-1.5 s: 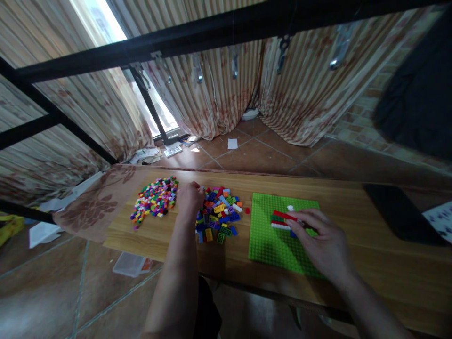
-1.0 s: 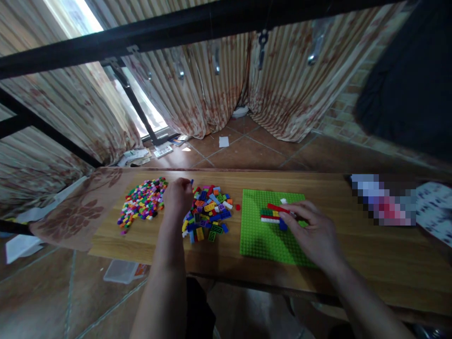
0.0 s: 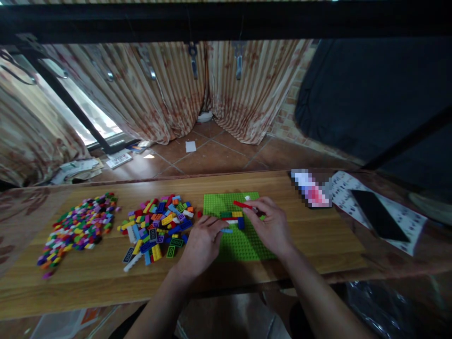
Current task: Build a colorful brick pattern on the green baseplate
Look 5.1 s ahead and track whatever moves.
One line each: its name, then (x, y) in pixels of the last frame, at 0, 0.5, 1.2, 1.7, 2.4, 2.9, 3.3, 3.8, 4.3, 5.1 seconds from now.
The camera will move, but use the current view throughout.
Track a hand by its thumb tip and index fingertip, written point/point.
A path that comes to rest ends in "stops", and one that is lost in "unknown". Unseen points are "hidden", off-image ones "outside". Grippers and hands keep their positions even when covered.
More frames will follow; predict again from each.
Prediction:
long red brick: (242, 205) (243, 204) (240, 207) (247, 203) (241, 204) (236, 206) (234, 213) (233, 218) (233, 220) (242, 213)
long white brick: (248, 199) (248, 198) (245, 200) (251, 200) (245, 203) (242, 205) (240, 208) (240, 212) (240, 212) (248, 209)
light blue brick: (227, 231) (229, 223) stops
left hand: (221, 231)/(231, 230) (223, 226)/(229, 222) (224, 224)/(224, 213) (226, 225)/(225, 214) stops
right hand: (246, 208)/(242, 206) (246, 208)/(242, 205) (244, 210)/(240, 208) (247, 206)/(246, 204) (242, 206)/(241, 205) (239, 209)/(237, 208) (239, 217)/(234, 216) (239, 222)/(236, 222) (240, 223)/(237, 225) (245, 218)/(244, 217)

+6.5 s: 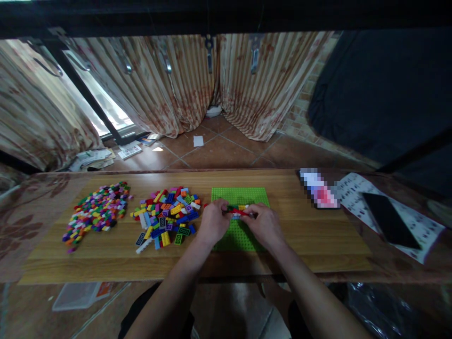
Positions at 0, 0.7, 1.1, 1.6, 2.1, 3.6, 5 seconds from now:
long red brick: (239, 212) (232, 214) (225, 207) (223, 209) (224, 214) hidden (243, 220)
long white brick: (246, 207) (242, 208) (260, 196) (236, 219) stops
left hand: (229, 214)/(230, 207) (238, 216)/(242, 216) (222, 207)/(227, 207) (219, 207)/(225, 209) (221, 211)/(225, 217) (229, 218)/(228, 222) (229, 214)/(232, 214)
right hand: (242, 215)/(243, 216) (241, 217)/(237, 217) (263, 205)/(255, 200) (241, 221)/(236, 221) (242, 220)/(240, 223) (242, 215)/(245, 209) (248, 223)/(243, 223)

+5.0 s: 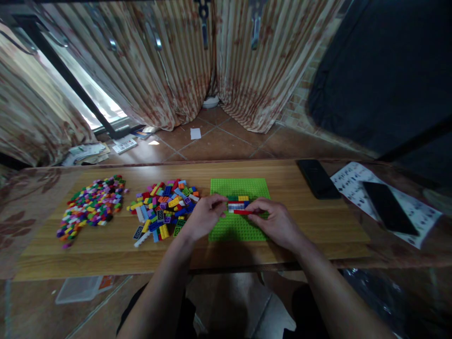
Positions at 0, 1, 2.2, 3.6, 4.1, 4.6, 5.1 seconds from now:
left hand: (228, 206)/(231, 206) (228, 211)/(230, 208) (229, 212)/(228, 209) stops
right hand: (247, 214)/(243, 214) (243, 214)/(241, 214) (242, 210)/(247, 204) (242, 211)/(241, 211) (243, 207)/(240, 208) (240, 215)/(236, 216) (239, 215)/(235, 217)

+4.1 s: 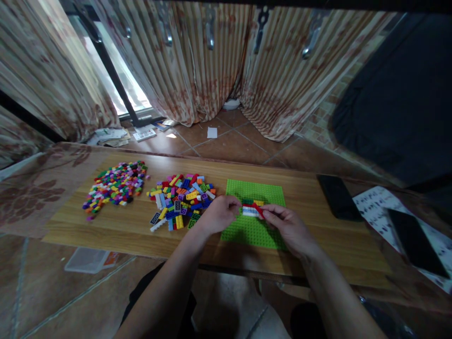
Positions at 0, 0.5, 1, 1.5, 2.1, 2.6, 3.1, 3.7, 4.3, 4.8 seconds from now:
long red brick: (258, 210) (251, 217) stops
left hand: (238, 209)/(242, 214) (236, 210)/(240, 216) (242, 214)/(239, 213) (243, 213)/(238, 211) (242, 213)/(238, 210) (242, 211)/(239, 212) (244, 216)/(250, 192) (244, 217)/(252, 194) (228, 201)/(236, 185) (213, 188)/(218, 177)
right hand: (262, 211)/(257, 212) (256, 219)/(251, 219) (254, 219)/(250, 220) (262, 209)/(261, 210) (255, 215)/(260, 211) (266, 207)/(266, 207) (266, 215)/(260, 196) (263, 217)/(255, 198) (256, 219)/(254, 198) (250, 216)/(245, 200)

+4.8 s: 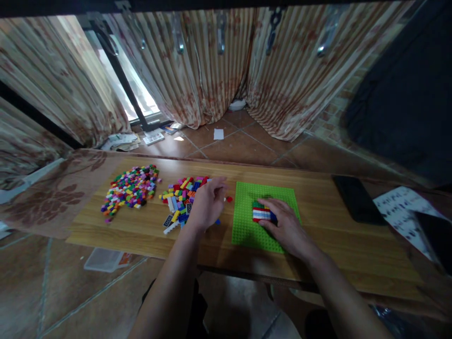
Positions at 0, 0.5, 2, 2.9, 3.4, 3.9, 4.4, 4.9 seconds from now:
light blue brick: (207, 190) (207, 190) (207, 190) (207, 190) (208, 198) (233, 210) (261, 224) (260, 222)
left hand: (224, 190)/(229, 180) (220, 188)/(221, 178) (160, 173)/(159, 172) (149, 172)/(149, 171) (154, 173)/(155, 170) (239, 209)/(241, 210) (251, 219)/(251, 226) (252, 218)/(254, 223)
right hand: (262, 219)/(256, 202) (268, 217)/(273, 192) (219, 225)/(211, 225) (212, 197)/(209, 190) (205, 198)/(205, 198) (235, 215)/(230, 215) (268, 228)/(263, 227) (266, 225)/(264, 224)

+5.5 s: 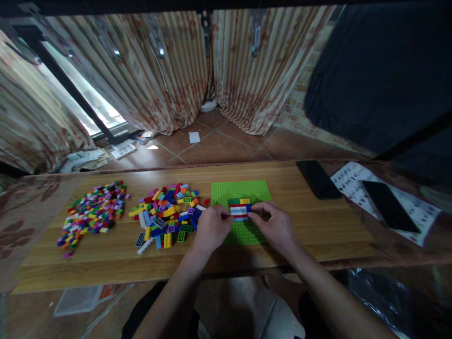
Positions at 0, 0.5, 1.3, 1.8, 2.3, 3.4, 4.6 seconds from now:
left hand: (230, 218)/(233, 220) (230, 218)/(232, 220) (216, 203)/(221, 204) (249, 209)/(245, 204) (241, 206)/(236, 206) (240, 212)/(236, 203) (156, 199)/(163, 192)
right hand: (249, 214)/(249, 212) (248, 215)/(250, 212) (266, 193)/(265, 192) (251, 201)/(247, 204) (240, 201)/(238, 201) (232, 206)/(232, 205) (274, 183)/(273, 185)

